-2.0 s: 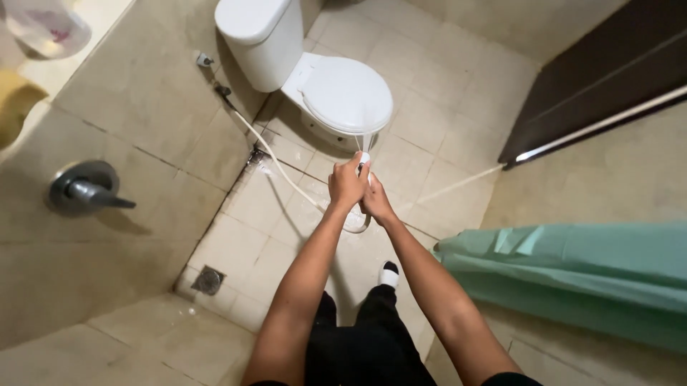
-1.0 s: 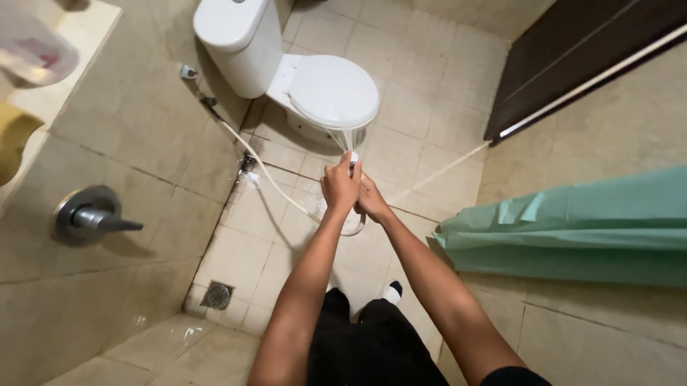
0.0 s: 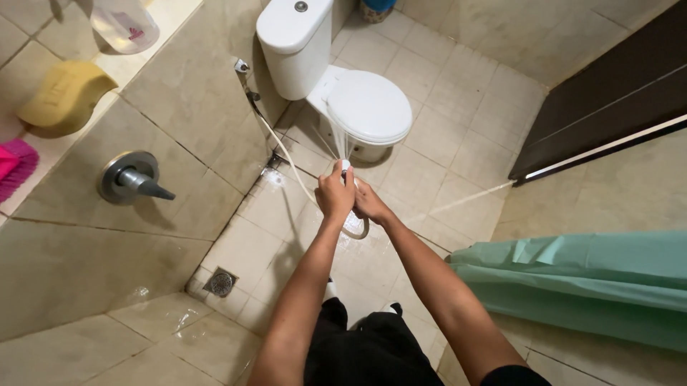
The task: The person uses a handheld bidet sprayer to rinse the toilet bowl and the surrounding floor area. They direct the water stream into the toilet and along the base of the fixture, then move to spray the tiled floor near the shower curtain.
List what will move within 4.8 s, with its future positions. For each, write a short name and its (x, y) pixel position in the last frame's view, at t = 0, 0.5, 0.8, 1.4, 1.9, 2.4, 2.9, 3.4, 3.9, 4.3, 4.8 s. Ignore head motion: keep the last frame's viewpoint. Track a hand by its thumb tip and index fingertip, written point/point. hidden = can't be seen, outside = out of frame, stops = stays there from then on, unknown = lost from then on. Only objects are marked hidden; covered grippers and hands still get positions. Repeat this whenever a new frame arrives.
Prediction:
white handheld bidet sprayer with hose: (347, 172) (335, 173) (338, 170) (335, 149) (323, 133) (310, 133) (318, 156) (309, 151) (307, 133) (299, 143) (326, 155)
left hand: (352, 169)/(342, 161) (339, 170)/(330, 163) (342, 168)/(335, 161) (338, 148)/(326, 135) (326, 133)/(311, 119) (313, 133)/(299, 119) (319, 153)/(308, 143) (305, 148)/(296, 138) (303, 130)/(296, 119) (298, 144)/(287, 128) (323, 156)/(315, 141)
right hand: (348, 181)/(343, 188) (336, 182)/(332, 190) (339, 179)/(332, 181) (336, 156)/(328, 155) (325, 141)/(315, 140) (312, 141)/(303, 143) (319, 164)/(311, 165) (309, 165)/(311, 159) (313, 146)/(309, 129) (302, 151)/(295, 140) (327, 163)/(321, 156)

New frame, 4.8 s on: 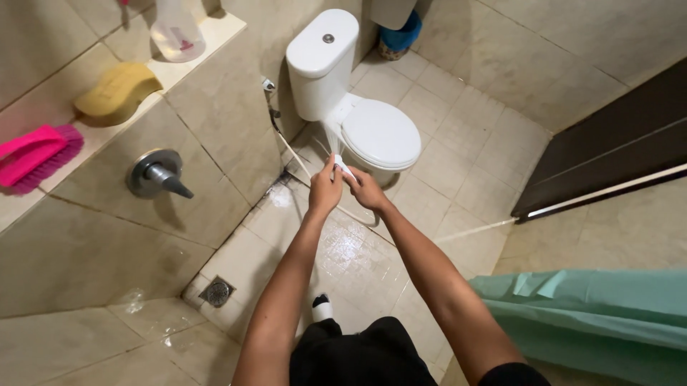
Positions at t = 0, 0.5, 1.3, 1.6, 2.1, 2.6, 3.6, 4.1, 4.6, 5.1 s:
white handheld bidet sprayer with hose: (342, 166) (384, 175) (386, 167) (369, 166) (392, 170) (414, 162) (423, 166) (418, 176) (421, 174) (389, 169)
left hand: (340, 167)/(334, 152) (385, 175)/(382, 161) (387, 168)/(384, 154) (370, 167)/(366, 154) (393, 173)/(390, 159) (417, 163)/(415, 149) (426, 169)/(425, 155) (421, 178)/(419, 164) (423, 177)/(421, 163) (392, 172)/(389, 158)
right hand: (343, 174)/(338, 167) (384, 183)/(381, 175) (385, 175)/(381, 167) (369, 174)/(365, 168) (390, 179)/(386, 171) (413, 169)/(408, 162) (422, 174)/(417, 167) (416, 184)/(411, 178) (420, 181)/(414, 177) (389, 177)/(385, 170)

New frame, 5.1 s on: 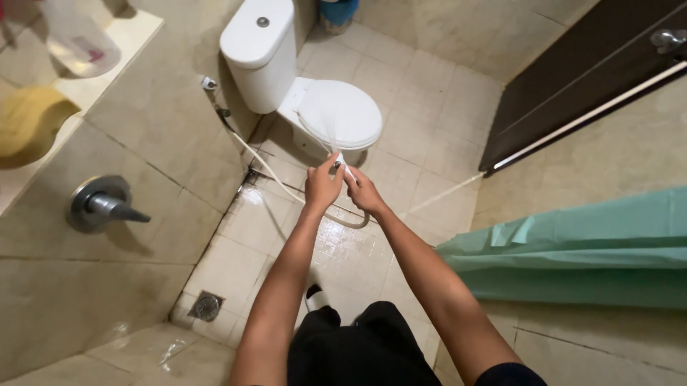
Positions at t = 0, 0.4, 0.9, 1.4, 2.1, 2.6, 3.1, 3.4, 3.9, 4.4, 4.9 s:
white handheld bidet sprayer with hose: (342, 164) (297, 179) (258, 177) (275, 159) (286, 152) (274, 176) (314, 176) (347, 168) (365, 165) (336, 165) (354, 165)
left hand: (345, 167)/(339, 152) (297, 182)/(289, 167) (260, 184)/(245, 169) (278, 168)/(265, 151) (288, 160)/(277, 142) (274, 182)/(263, 168) (316, 179)/(309, 165) (350, 174)/(346, 160) (367, 167)/(363, 152) (337, 169)/(332, 154) (356, 169)/(352, 154)
right hand: (344, 172)/(339, 165) (299, 187)/(294, 182) (265, 188)/(262, 174) (282, 171)/(277, 157) (292, 162)/(286, 150) (279, 185)/(273, 175) (318, 184)/(312, 178) (350, 180)/(345, 174) (366, 174)/(358, 169) (337, 174)/(331, 166) (355, 174)/(350, 169)

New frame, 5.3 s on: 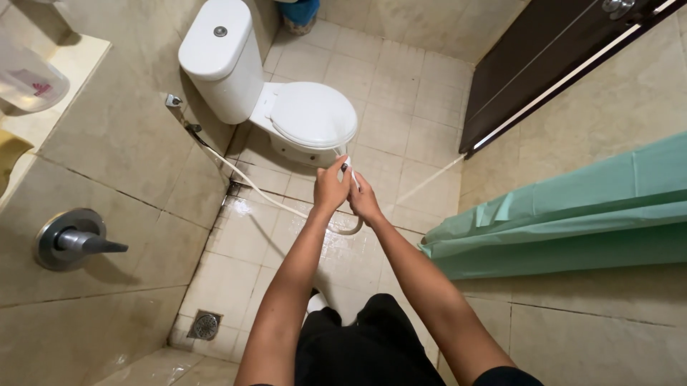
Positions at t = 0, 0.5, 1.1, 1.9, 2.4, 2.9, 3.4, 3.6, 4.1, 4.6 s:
white handheld bidet sprayer with hose: (349, 167) (319, 178) (301, 183) (353, 168) (302, 175) (255, 201) (282, 187) (310, 177) (352, 173) (331, 176)
left hand: (351, 170)/(346, 155) (322, 181)/(316, 167) (303, 186)/(295, 172) (356, 170)/(351, 156) (304, 177)/(296, 164) (254, 204)/(244, 192) (283, 191)/(274, 178) (311, 180)/(304, 168) (355, 174)/(350, 160) (334, 179)/(328, 166)
right hand: (349, 177)/(343, 169) (322, 187)/(315, 182) (304, 191)/(298, 184) (355, 177)/(347, 169) (306, 183)/(298, 177) (260, 208)/(253, 201) (286, 196)/(281, 193) (314, 187)/(308, 181) (354, 183)/(348, 176) (333, 187)/(327, 183)

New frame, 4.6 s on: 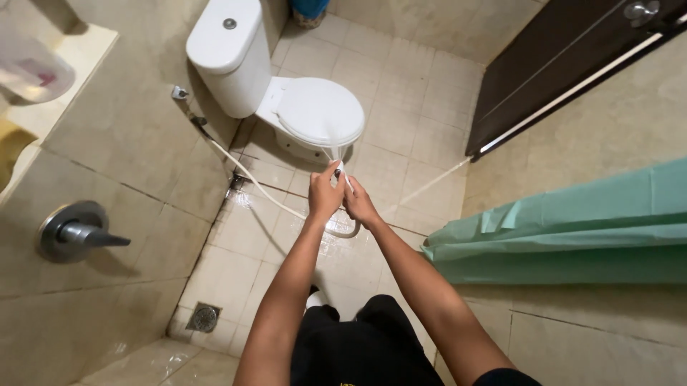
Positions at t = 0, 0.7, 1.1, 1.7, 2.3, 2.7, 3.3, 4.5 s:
white handheld bidet sprayer with hose: (341, 172) (320, 180) (349, 175) (331, 175) (320, 176) (352, 167) (355, 154) (365, 160)
left hand: (344, 175)/(339, 161) (322, 183)/(317, 170) (352, 178)/(348, 164) (332, 178)/(327, 164) (322, 180)/(317, 166) (354, 171)/(350, 157) (358, 156)/(354, 141) (369, 161)/(365, 148)
right hand: (342, 182)/(337, 178) (322, 190)/(318, 184) (351, 185)/(345, 179) (332, 185)/(327, 181) (323, 186)/(318, 182) (352, 177)/(346, 174) (358, 163)/(349, 161) (367, 169)/(360, 165)

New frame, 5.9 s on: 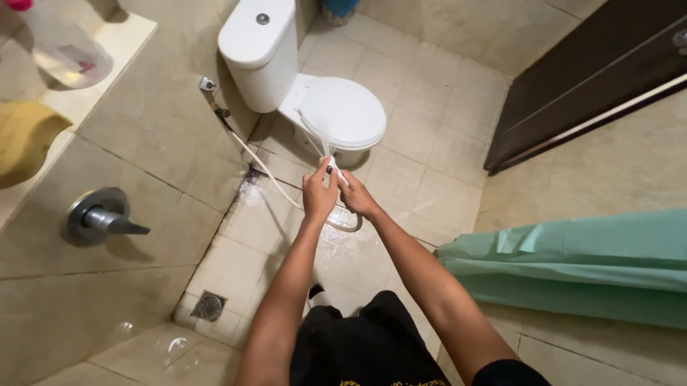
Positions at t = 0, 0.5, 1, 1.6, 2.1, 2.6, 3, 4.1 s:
white handheld bidet sprayer with hose: (334, 168) (311, 173) (305, 181) (289, 183) (269, 173) (268, 141) (278, 119) (317, 67)
left hand: (336, 172)/(329, 158) (310, 176)/(303, 162) (304, 183)/(297, 169) (290, 189)/(279, 174) (269, 180)/(255, 166) (269, 149)/(256, 132) (280, 127)/(266, 111) (322, 72)/(306, 59)
right hand: (336, 176)/(329, 172) (312, 180)/(308, 177) (307, 191)/(304, 177) (293, 192)/(288, 183) (272, 184)/(268, 175) (278, 153)/(274, 140) (285, 131)/(280, 123) (325, 76)/(317, 72)

